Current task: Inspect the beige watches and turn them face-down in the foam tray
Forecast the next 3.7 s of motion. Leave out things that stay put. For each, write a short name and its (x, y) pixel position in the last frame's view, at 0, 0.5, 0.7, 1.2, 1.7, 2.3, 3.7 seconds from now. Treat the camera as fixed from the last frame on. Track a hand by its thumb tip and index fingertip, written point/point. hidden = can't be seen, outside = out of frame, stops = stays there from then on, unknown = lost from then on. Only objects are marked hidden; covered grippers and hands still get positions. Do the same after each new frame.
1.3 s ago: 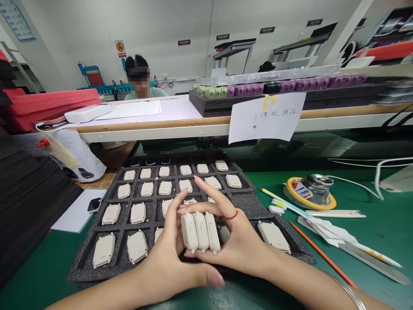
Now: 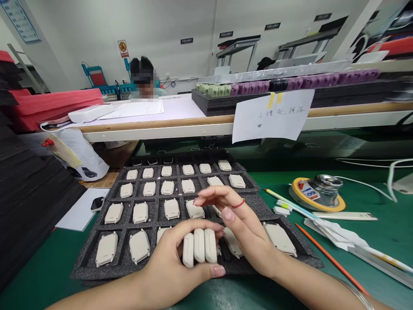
stack of beige watches: (195, 247) (184, 238) (183, 238) (177, 239) (178, 242) (177, 239) (182, 232)
beige watch: (210, 245) (195, 231) (193, 231) (189, 234) (191, 238) (191, 233) (235, 189)
left hand: (224, 266)/(218, 228) (187, 208)/(203, 226) (188, 206)/(203, 227) (180, 203)/(201, 222) (182, 206)/(201, 224) (182, 205)/(198, 222) (191, 214)/(193, 219)
right hand: (220, 210)/(203, 196) (191, 254)/(200, 243) (195, 240)/(201, 240) (192, 259)/(193, 210) (192, 264)/(192, 208) (203, 255)/(191, 254) (234, 196)/(230, 180)

